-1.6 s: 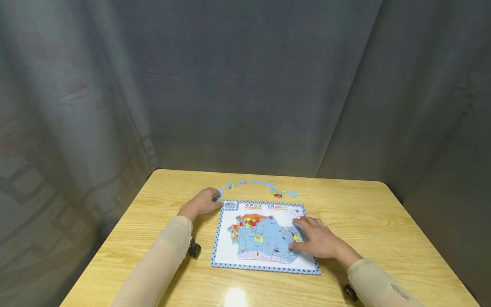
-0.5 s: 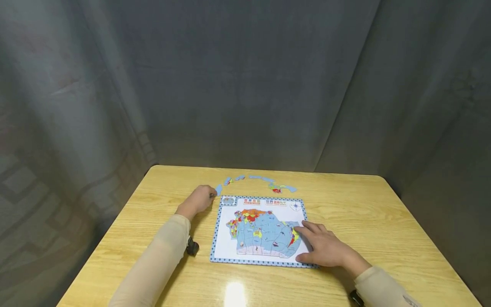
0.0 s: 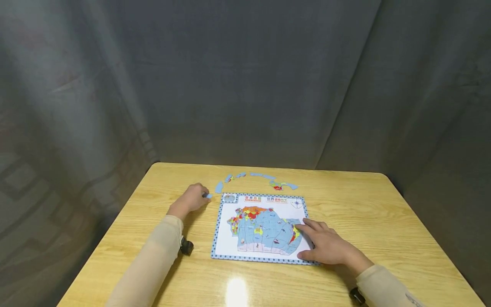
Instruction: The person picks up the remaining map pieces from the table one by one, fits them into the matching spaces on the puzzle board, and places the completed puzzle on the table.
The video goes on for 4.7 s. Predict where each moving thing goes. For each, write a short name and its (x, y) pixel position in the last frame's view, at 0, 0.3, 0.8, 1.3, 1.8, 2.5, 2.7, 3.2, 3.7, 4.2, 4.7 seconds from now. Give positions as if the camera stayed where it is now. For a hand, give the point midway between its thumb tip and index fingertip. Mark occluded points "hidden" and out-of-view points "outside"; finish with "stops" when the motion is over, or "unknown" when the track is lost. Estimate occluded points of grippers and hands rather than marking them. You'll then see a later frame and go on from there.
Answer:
light blue ocean puzzle piece: (209, 196) (207, 198) (206, 199) (206, 198) (207, 199) (213, 203) (215, 205) (220, 214) (225, 226) (229, 233) (233, 238)
left hand: (211, 198) (209, 201) (207, 202) (207, 202) (208, 203) (214, 207) (216, 210) (221, 218) (226, 231) (231, 239) (235, 244)

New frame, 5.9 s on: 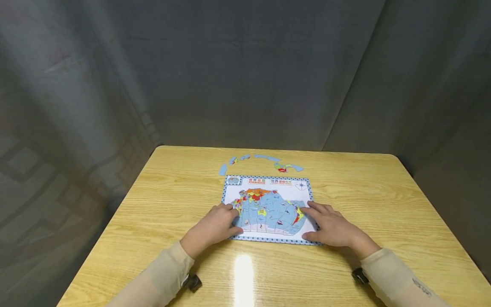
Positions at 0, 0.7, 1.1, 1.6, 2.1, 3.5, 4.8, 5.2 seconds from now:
left hand: (241, 231) (243, 228) (244, 227) (246, 216) (243, 191) (227, 171) stops

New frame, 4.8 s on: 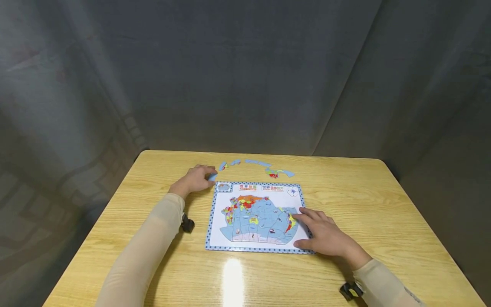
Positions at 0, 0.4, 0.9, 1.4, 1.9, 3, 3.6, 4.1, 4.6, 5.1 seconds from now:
light blue curved edge puzzle piece: (213, 177) (213, 177) (212, 177) (211, 177) (211, 179) (214, 184) (214, 187) (215, 191) (216, 196) (217, 199)
left hand: (218, 179) (218, 178) (217, 178) (216, 179) (217, 181) (219, 188) (220, 191) (220, 195) (222, 198) (223, 201)

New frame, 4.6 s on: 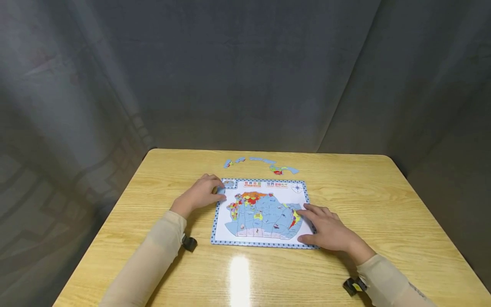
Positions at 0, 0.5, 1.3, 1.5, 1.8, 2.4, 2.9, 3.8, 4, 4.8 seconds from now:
light blue curved edge puzzle piece: (221, 192) (222, 195) (222, 201) (223, 203) (224, 205) (226, 208) (226, 211) stops
left hand: (227, 195) (228, 198) (229, 205) (229, 207) (229, 210) (231, 214) (232, 217) stops

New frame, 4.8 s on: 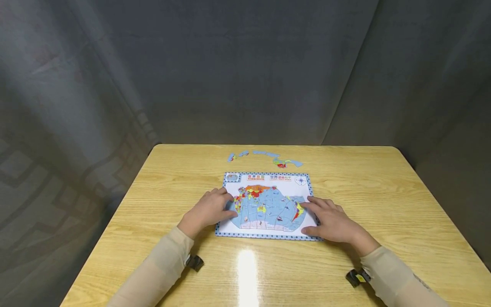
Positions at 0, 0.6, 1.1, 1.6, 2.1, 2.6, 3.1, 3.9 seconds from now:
left hand: (237, 211) (237, 211) (236, 211) (236, 211) (236, 211) (239, 204) (240, 193) unknown

